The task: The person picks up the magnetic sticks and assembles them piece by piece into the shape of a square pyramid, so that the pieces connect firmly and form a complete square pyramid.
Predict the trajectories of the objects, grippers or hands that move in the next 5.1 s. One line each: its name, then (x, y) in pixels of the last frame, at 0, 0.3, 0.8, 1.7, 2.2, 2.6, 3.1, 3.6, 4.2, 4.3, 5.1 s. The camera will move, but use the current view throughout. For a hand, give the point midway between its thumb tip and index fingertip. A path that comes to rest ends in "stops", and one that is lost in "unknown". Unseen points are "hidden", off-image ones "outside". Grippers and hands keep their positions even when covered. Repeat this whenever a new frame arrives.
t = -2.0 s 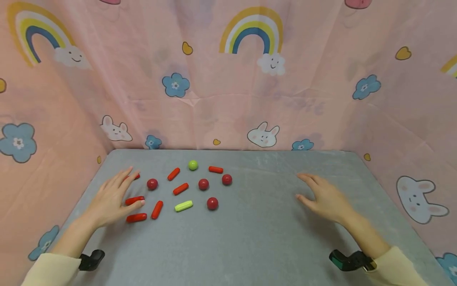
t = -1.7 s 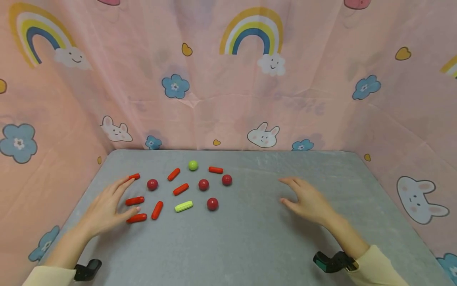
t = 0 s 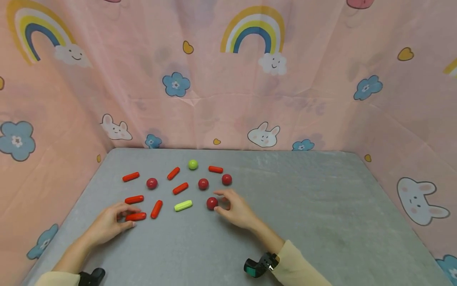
red magnetic stick: (136, 217) (136, 217) (135, 217) (155, 206) (183, 205) (204, 204) (222, 205) (233, 208) (237, 206) stops
red magnetic ball: (212, 203) (212, 203) (212, 204) (222, 205) (231, 203) (237, 204) (244, 204) (249, 205) (251, 205) stops
left hand: (147, 216) (146, 216) (146, 215) (164, 207) (193, 204) (214, 203) (230, 204) (241, 205) (245, 205) (245, 205) (242, 186)
right hand: (221, 200) (218, 201) (216, 202) (227, 203) (235, 202) (241, 203) (248, 202) (253, 204) (255, 204) stops

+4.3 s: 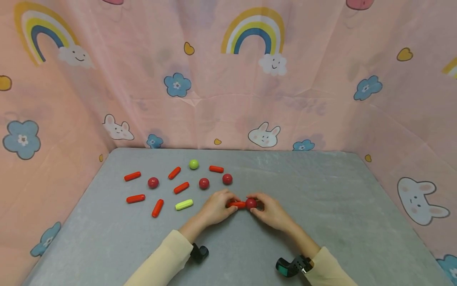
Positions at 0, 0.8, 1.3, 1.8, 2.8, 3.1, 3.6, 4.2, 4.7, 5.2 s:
red magnetic stick: (237, 205) (241, 204) (241, 204) (241, 204) (241, 204) (239, 204) (239, 204) (241, 206) (241, 206) (249, 204)
red magnetic ball: (227, 179) (227, 179) (227, 179) (229, 183) (224, 200) (225, 203) (225, 203) (228, 201) (230, 198) (239, 196)
left hand: (245, 204) (242, 186) (239, 179) (239, 183) (235, 199) (236, 202) (236, 202) (239, 200) (239, 198) (227, 197)

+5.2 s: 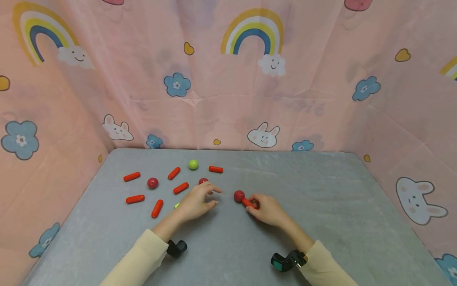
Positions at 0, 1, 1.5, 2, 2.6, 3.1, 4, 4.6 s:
red magnetic stick: (248, 204) (265, 207) (265, 206) (264, 207) (263, 206) (262, 207) stops
red magnetic ball: (239, 196) (260, 193) (261, 194) (261, 194) (260, 194) (258, 195) stops
lime green magnetic stick: (179, 206) (179, 206) (185, 205) (198, 202) (222, 197) (237, 197) (243, 196) (243, 195)
left hand: (226, 197) (197, 201) (196, 204) (209, 201) (232, 197) (246, 196) (252, 194) (252, 194)
right hand: (253, 205) (270, 204) (271, 203) (270, 204) (269, 205) (267, 205) (265, 205) (263, 194)

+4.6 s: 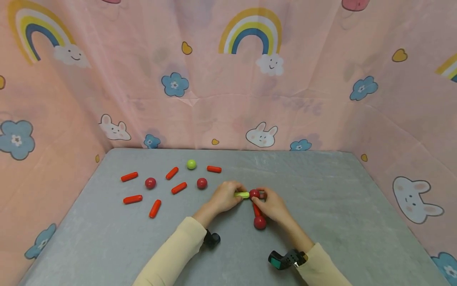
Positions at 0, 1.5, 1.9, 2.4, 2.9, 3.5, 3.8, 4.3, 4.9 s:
red magnetic ball: (260, 222) (258, 223) (256, 222) (255, 223) (255, 223) (253, 223) stops
red magnetic ball: (202, 184) (202, 184) (202, 183) (203, 185) (205, 188) (216, 192) (220, 194) (221, 194) (224, 191)
left hand: (250, 194) (219, 178) (216, 183) (214, 184) (217, 187) (227, 190) (231, 192) (232, 192) (228, 190)

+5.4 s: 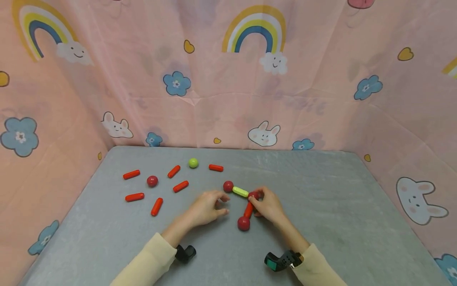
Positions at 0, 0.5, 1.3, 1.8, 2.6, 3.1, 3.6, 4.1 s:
red magnetic stick: (249, 211) (243, 210) (243, 218) stops
red magnetic ball: (243, 224) (234, 219) (228, 218) stops
red magnetic ball: (253, 196) (253, 199) (257, 217) stops
lime green magnetic stick: (241, 191) (243, 191) (254, 200) stops
red magnetic ball: (228, 187) (233, 183) (252, 190) stops
left hand: (236, 206) (245, 218) (240, 218) (239, 217) (229, 176) (227, 170) (227, 173) (226, 175)

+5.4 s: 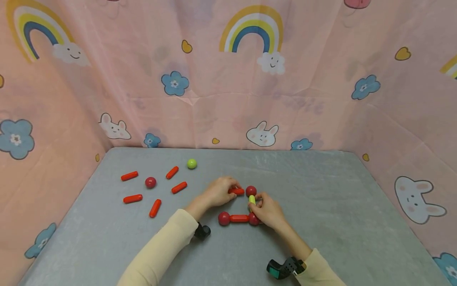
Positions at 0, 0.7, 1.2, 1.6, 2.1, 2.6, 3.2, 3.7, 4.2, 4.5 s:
lime green magnetic ball: (192, 164) (192, 164) (192, 164) (192, 164) (192, 164) (192, 164) (192, 164) (194, 167) (201, 170) (206, 175)
left hand: (245, 191) (246, 191) (245, 191) (245, 190) (228, 171) (209, 159) (204, 162) (204, 166) (212, 170) (218, 175)
right hand: (258, 201) (260, 196) (256, 189) stops

